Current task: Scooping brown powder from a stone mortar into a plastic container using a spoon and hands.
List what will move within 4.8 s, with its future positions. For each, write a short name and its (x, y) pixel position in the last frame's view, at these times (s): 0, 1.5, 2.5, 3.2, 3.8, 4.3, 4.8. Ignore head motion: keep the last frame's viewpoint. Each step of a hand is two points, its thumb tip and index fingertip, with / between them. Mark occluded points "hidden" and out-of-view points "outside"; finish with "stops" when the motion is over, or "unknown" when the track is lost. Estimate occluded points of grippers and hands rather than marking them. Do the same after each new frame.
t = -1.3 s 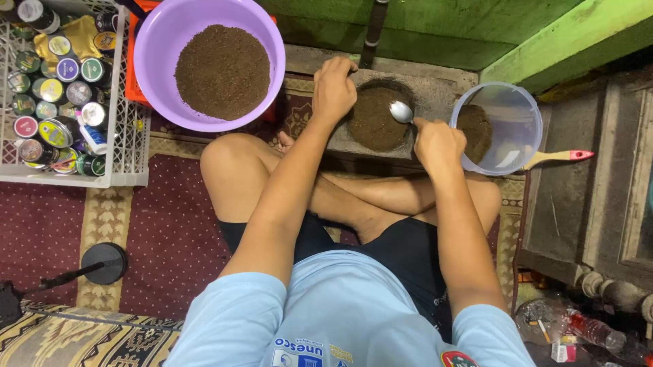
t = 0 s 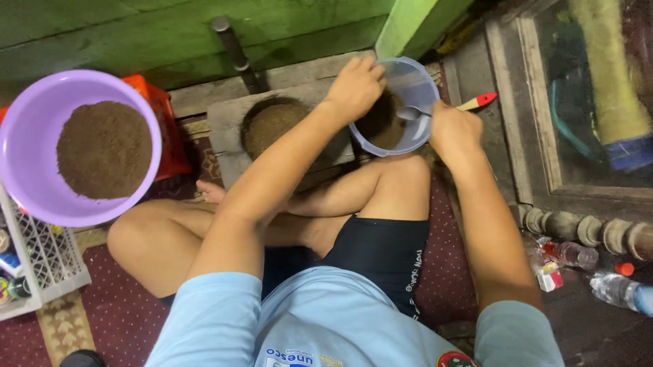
metal spoon: (420, 114) hidden (408, 128) (414, 119) (432, 80) (423, 80) (416, 80)
left hand: (377, 90)/(377, 88) (382, 102)/(376, 100) (389, 100)/(378, 98) (392, 77)/(390, 75) (374, 50)/(406, 59) (361, 59)/(411, 63) (354, 64)/(407, 66)
right hand: (444, 125)/(442, 118) (409, 108)/(408, 113) (420, 125)/(407, 123) (432, 107)/(423, 118) (459, 60)/(453, 71) (453, 59)/(447, 73) (443, 59)/(438, 71)

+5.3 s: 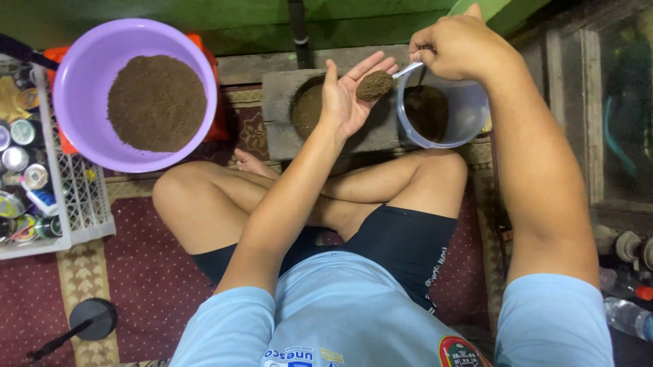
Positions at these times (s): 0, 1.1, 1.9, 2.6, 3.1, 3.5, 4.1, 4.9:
metal spoon: (396, 75) (360, 97) (354, 89) (353, 116) (332, 137) (353, 99) (364, 122) (358, 130)
left hand: (327, 57)/(383, 55) (303, 76)/(315, 78) (294, 86)/(304, 85) (276, 88)/(285, 81) (275, 93)/(285, 84) stops
right hand: (422, 53)/(421, 67) (375, 81)/(376, 92) (383, 89)/(377, 94) (368, 130)/(362, 118) (355, 140)/(339, 136) (376, 113)/(360, 100) (395, 123)/(375, 125) (384, 146)/(367, 135)

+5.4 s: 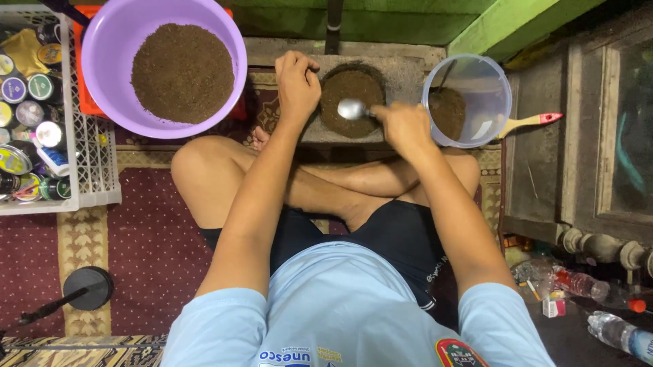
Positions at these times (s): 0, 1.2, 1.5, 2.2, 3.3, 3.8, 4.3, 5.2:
metal spoon: (367, 112) (377, 95) (381, 119) (455, 114) hidden hidden hidden (450, 126)
clear round plastic container: (467, 101) (467, 101) (467, 101) (467, 101) (452, 103) (448, 106) (457, 102) (459, 102)
left hand: (304, 73)/(314, 72) (305, 72)/(315, 71) (305, 73)/(315, 71) (382, 50)/(376, 56) (429, 104)/(428, 103) (440, 91)/(436, 102) (433, 109)/(432, 107) (440, 87)/(434, 94)
right hand: (394, 120)/(373, 109) (397, 98)/(386, 93) (403, 131)/(392, 121) (477, 128)/(468, 127) (470, 114)/(467, 121) (459, 105)/(455, 111) (469, 117)/(470, 126) (470, 122)/(452, 134)

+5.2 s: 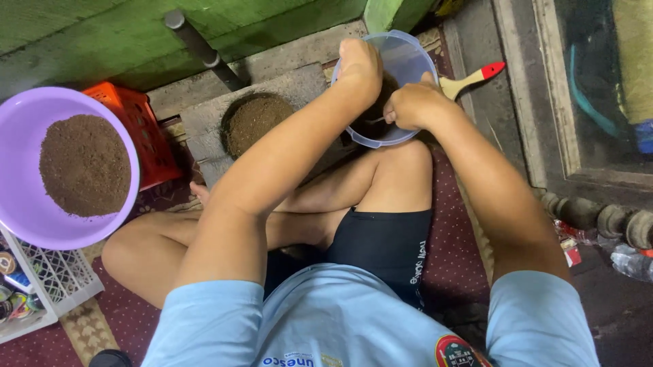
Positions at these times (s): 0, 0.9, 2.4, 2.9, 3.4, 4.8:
metal spoon: (382, 119) hidden hidden hidden (393, 100) (393, 108)
left hand: (359, 78)/(358, 86) (366, 78)/(367, 92) (374, 63)/(378, 77) (377, 75)/(369, 89) (355, 83)/(357, 91) (375, 74)/(366, 78)
right hand: (400, 110)/(389, 127) (406, 79)/(408, 88) (420, 68)/(417, 75) (411, 82)/(412, 85) (412, 102)/(407, 107) (408, 103)/(403, 111)

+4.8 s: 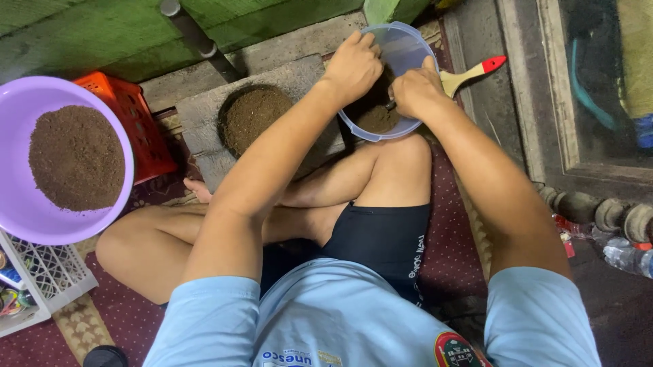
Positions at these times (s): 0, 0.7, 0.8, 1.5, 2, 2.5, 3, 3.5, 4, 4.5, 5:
metal spoon: (392, 104) (400, 89) (404, 85) (426, 54) (423, 54) (395, 67) (309, 85) (292, 111) (292, 115) (290, 113) (288, 105)
left hand: (375, 68)/(366, 73) (375, 53)/(380, 49) (381, 44)/(388, 40) (354, 43)/(400, 41) (353, 47)/(408, 43) (327, 59)/(385, 52) (234, 96)/(291, 75) (195, 102)/(197, 85) (203, 104)/(203, 91) (205, 112)/(203, 92) (206, 113)/(203, 92)
right hand: (407, 98)/(402, 107) (426, 78)/(406, 88) (432, 71)/(413, 81) (455, 30)/(440, 45) (453, 30)/(435, 45) (425, 38)/(408, 58) (328, 58)/(320, 79) (305, 93)/(301, 105) (310, 103)/(301, 111) (308, 102)/(300, 110) (311, 99)/(298, 100)

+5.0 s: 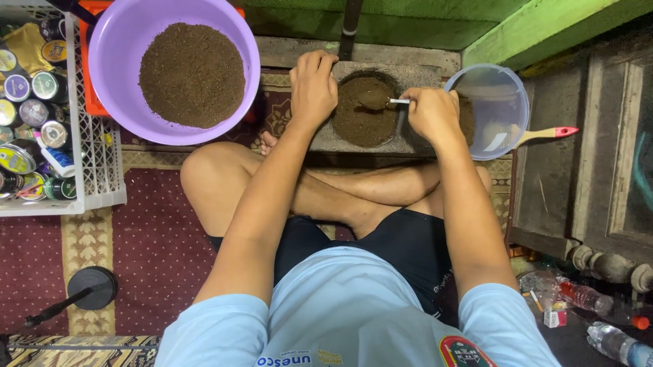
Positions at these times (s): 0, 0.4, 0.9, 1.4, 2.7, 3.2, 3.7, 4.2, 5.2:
metal spoon: (393, 101) (396, 94) (385, 134) (395, 116) (372, 103) (400, 120) (397, 106) (391, 132) (397, 116)
right hand: (418, 102)/(402, 100) (428, 102)/(411, 97) (407, 142)/(390, 132) (416, 142)/(400, 117) (390, 126)/(379, 104) (428, 124)/(408, 119) (421, 129)/(404, 106) (407, 157)/(401, 139) (421, 129)/(404, 117)

